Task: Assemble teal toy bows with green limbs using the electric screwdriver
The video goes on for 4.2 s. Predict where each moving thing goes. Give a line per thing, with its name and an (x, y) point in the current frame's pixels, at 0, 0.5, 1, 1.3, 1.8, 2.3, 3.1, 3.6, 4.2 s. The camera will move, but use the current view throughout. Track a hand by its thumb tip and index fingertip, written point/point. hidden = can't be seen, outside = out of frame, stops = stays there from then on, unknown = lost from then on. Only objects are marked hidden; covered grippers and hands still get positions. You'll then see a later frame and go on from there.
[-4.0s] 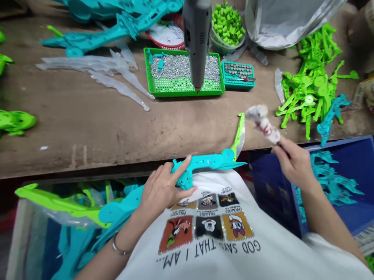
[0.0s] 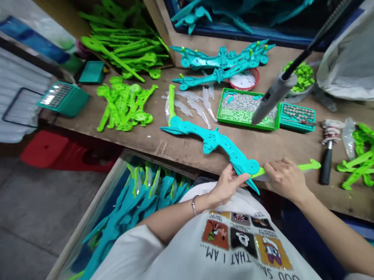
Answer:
teal toy bow with green limbs: (212, 140) (224, 135) (217, 134) (214, 137) (196, 143) (212, 144) (211, 144) (224, 145) (223, 142)
left hand: (251, 174)/(245, 166) (230, 163)/(229, 160) (170, 130)/(178, 134) (171, 132)/(178, 134) (164, 141)/(173, 145) (163, 143)/(171, 141) (170, 135)/(176, 130) (181, 141)/(183, 141) (210, 156)/(208, 150)
right hand: (269, 173)/(269, 173) (275, 163)/(265, 151) (237, 143)/(234, 127) (233, 145)/(225, 127) (144, 132)/(141, 116) (175, 130)/(175, 117) (214, 148)/(217, 141) (249, 147)/(251, 150) (266, 89)/(263, 89)

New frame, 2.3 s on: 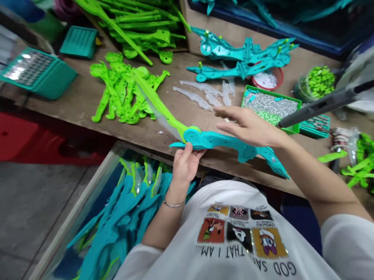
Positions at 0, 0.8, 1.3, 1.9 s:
left hand: (191, 142)/(196, 139) (197, 134)/(201, 128) (204, 140)/(203, 139) (237, 158)/(234, 151)
right hand: (215, 131)/(210, 115) (252, 152)/(251, 144) (271, 149)/(270, 152) (295, 92)/(291, 93)

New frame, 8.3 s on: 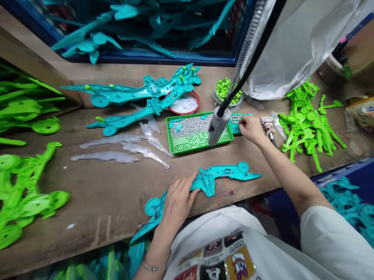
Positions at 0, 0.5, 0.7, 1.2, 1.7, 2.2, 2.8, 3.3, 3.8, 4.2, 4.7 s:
teal bow half shell: (205, 180) (204, 177) (206, 175) (211, 175) (208, 174) (204, 176) (204, 175) (201, 177) (203, 177) (202, 176) (198, 174)
thin red and blue LED wire: (225, 193) (224, 191) (224, 187) (224, 179) (222, 180) (221, 180) (221, 178) (220, 180) (220, 181) (220, 181) (217, 188)
left hand: (198, 189)/(197, 173) (200, 187)/(198, 168) (199, 184)/(199, 164) (197, 185)/(205, 158) (189, 184)/(197, 157) (191, 185)/(195, 158) (187, 185)/(193, 160) (189, 185)/(192, 160) (191, 187)/(194, 160) (191, 185)/(195, 162) (192, 178)/(190, 162)
right hand: (242, 125)/(238, 125) (233, 156)/(231, 156) (232, 166)/(231, 166) (234, 167)/(231, 166) (245, 124)/(242, 124) (229, 158)/(228, 157) (238, 140)/(233, 138) (242, 124)/(239, 122) (224, 164)/(224, 163) (225, 165)/(222, 165) (224, 173)/(218, 166)

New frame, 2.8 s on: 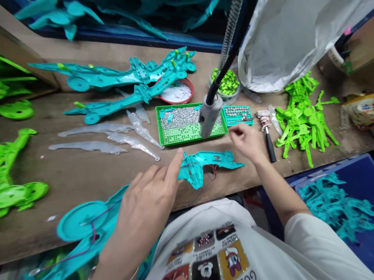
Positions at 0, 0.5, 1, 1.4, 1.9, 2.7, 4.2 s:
thin red and blue LED wire: (212, 171) (210, 173) (211, 174) (211, 174) (208, 181) (203, 176) (188, 197)
left hand: (174, 178)/(181, 152) (177, 178)/(180, 152) (179, 179)/(183, 151) (180, 177)/(184, 154) (183, 171)/(181, 154) (191, 189)/(195, 185) (138, 183)/(138, 185)
right hand: (232, 132)/(227, 131) (237, 117)/(235, 114) (216, 157)/(216, 155) (217, 158)/(214, 158) (216, 166)/(211, 159) (211, 183)/(210, 183) (196, 165)/(197, 158)

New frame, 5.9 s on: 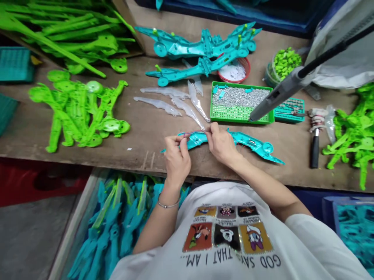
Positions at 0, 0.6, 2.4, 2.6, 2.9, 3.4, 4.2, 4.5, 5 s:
thin red and blue LED wire: (196, 133) (205, 144) (243, 162) (258, 177) (268, 168) (259, 177) (257, 169) (240, 163) (230, 170)
left hand: (184, 139)/(182, 140) (169, 143)/(158, 152) (198, 209)/(190, 208) unknown

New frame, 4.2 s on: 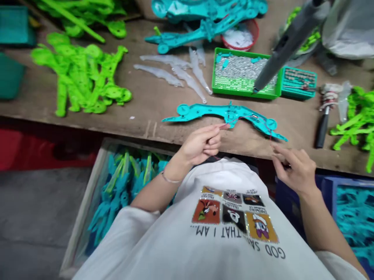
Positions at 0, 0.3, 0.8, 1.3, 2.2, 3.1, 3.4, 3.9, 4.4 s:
thin red and blue LED wire: (254, 140) (237, 131) (225, 135) (221, 119) (257, 135) (260, 135) (259, 135) (258, 136) (256, 139)
left hand: (222, 130)/(229, 128) (221, 127)/(229, 119) (220, 136)/(221, 117) (215, 109)/(212, 107) (219, 119)/(219, 118) (229, 107)/(228, 116) stops
right hand: (270, 160)/(269, 147) (217, 154)/(211, 143) (223, 143)/(217, 137) (223, 131)/(223, 118) (252, 113)/(248, 116) (248, 112)/(246, 114) (249, 112)/(245, 114) (248, 112)/(245, 114) (249, 115)/(241, 117)

